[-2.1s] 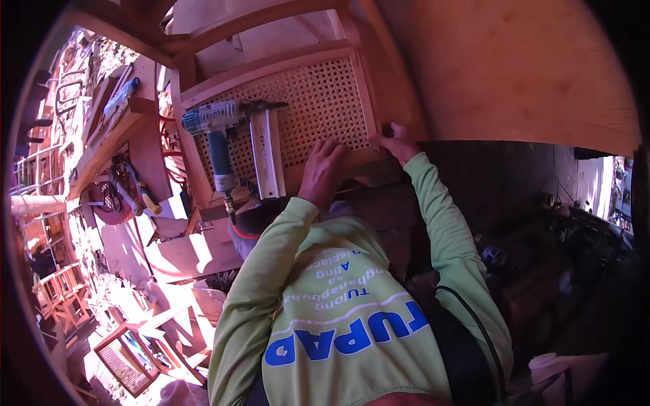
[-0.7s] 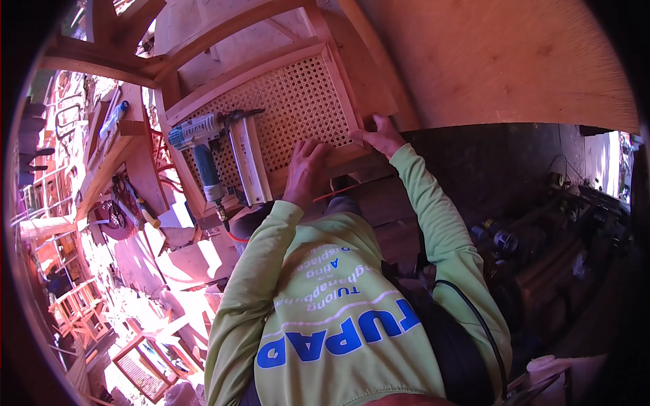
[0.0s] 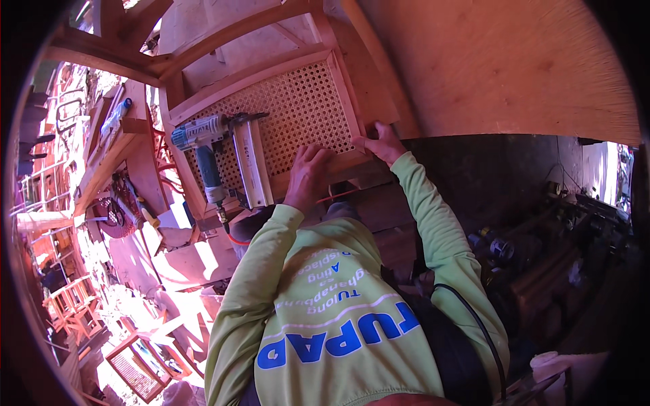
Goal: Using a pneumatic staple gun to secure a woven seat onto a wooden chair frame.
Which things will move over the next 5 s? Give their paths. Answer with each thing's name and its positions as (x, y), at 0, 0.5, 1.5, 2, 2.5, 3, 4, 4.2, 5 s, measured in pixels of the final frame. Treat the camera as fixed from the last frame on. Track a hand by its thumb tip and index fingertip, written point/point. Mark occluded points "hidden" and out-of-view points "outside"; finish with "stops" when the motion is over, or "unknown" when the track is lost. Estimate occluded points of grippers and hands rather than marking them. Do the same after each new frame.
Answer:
left hand: (326, 167)/(332, 156) (331, 170)/(332, 157) (331, 171)/(334, 157) (331, 171)/(332, 157) (296, 68)/(287, 57) (302, 70)/(293, 63) stops
right hand: (350, 140)/(360, 134) (354, 143)/(362, 136) (335, 96)/(353, 92) (337, 98)/(352, 92) (337, 102)/(352, 98) (340, 104)/(354, 101) (338, 93)/(336, 74) stops

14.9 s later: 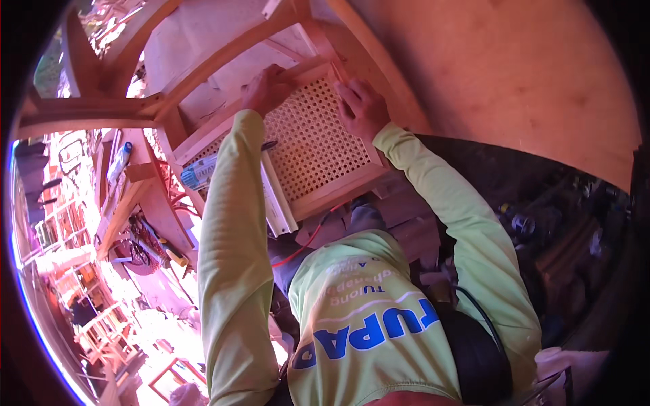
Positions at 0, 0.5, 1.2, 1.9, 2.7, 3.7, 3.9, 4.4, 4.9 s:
teal and silver pneumatic staple gun: (201, 175) (201, 175) (201, 175) (201, 175) (201, 175) (220, 184) (196, 215) (200, 261) (205, 206)
left hand: (291, 84)/(281, 78) (291, 82)/(281, 76) (302, 85)/(285, 72) (248, 258)/(239, 254) (239, 244)/(224, 237) (237, 196)/(219, 192) (220, 226)/(204, 218) (221, 260)/(209, 253) (232, 223)/(213, 205)
right hand: (341, 105)/(335, 86) (338, 102)/(334, 85) (346, 102)/(338, 83) (353, 87)/(347, 72) (324, 157)/(308, 146) (354, 233)/(348, 223) (365, 208)/(362, 198) (345, 118)/(360, 89) (342, 106)/(355, 92)

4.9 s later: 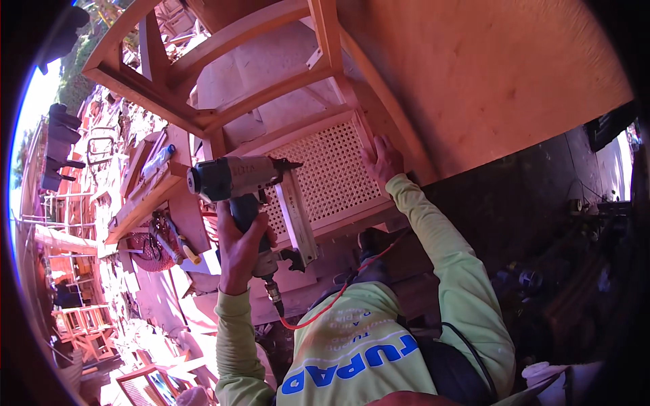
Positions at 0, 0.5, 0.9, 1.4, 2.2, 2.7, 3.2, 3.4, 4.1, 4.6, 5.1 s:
teal and silver pneumatic staple gun: (246, 189) (289, 140) (332, 114) (334, 115) (327, 115) (338, 185) (364, 190) (364, 191) (368, 190) (252, 257) (217, 327)
left hand: (261, 214)/(248, 198) (304, 169)/(293, 148) (337, 141)/(329, 115) (338, 141)/(328, 111) (337, 144)/(325, 121) (343, 216)/(335, 193) (362, 221)/(357, 190) (361, 222)/(358, 188) (363, 221)/(359, 190) (270, 272)/(262, 273) (239, 332)/(228, 326)
right hand: (363, 150)/(374, 140) (361, 153)/(373, 144) (359, 152)/(370, 143) (359, 153)/(368, 142) (360, 153)/(368, 141) (355, 151)/(369, 150) (351, 153)/(364, 148) (352, 152)/(363, 149) (352, 150)/(363, 148) (348, 196)/(354, 173) (286, 249)/(279, 229)

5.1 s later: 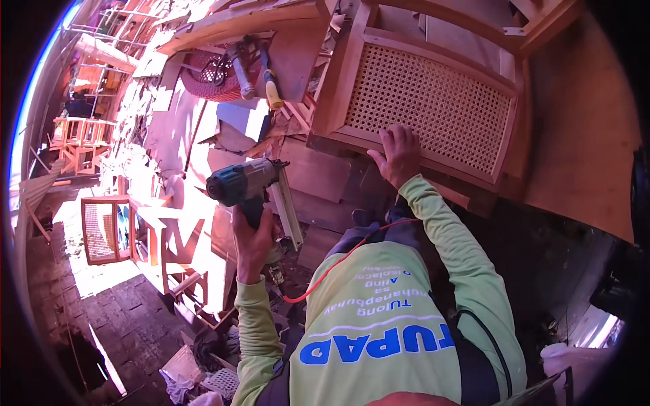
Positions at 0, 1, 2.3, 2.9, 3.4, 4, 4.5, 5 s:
teal and silver pneumatic staple gun: (251, 190) (276, 163) (304, 134) (310, 134) (322, 123) (315, 122) (265, 172) (270, 190)
left hand: (269, 209)/(259, 194) (291, 191)/(281, 180) (315, 165)/(307, 146) (320, 165)/(311, 141) (323, 160)/(316, 124) (319, 158)/(311, 133) (284, 197)/(273, 179) (290, 211)/(278, 196)
right hand: (370, 154)/(380, 131) (378, 148)/(390, 136) (381, 139)/(385, 134) (379, 138)/(382, 134) (378, 140)/(379, 134) (376, 136)/(377, 132) (364, 124)/(364, 109) (354, 116)/(341, 103)

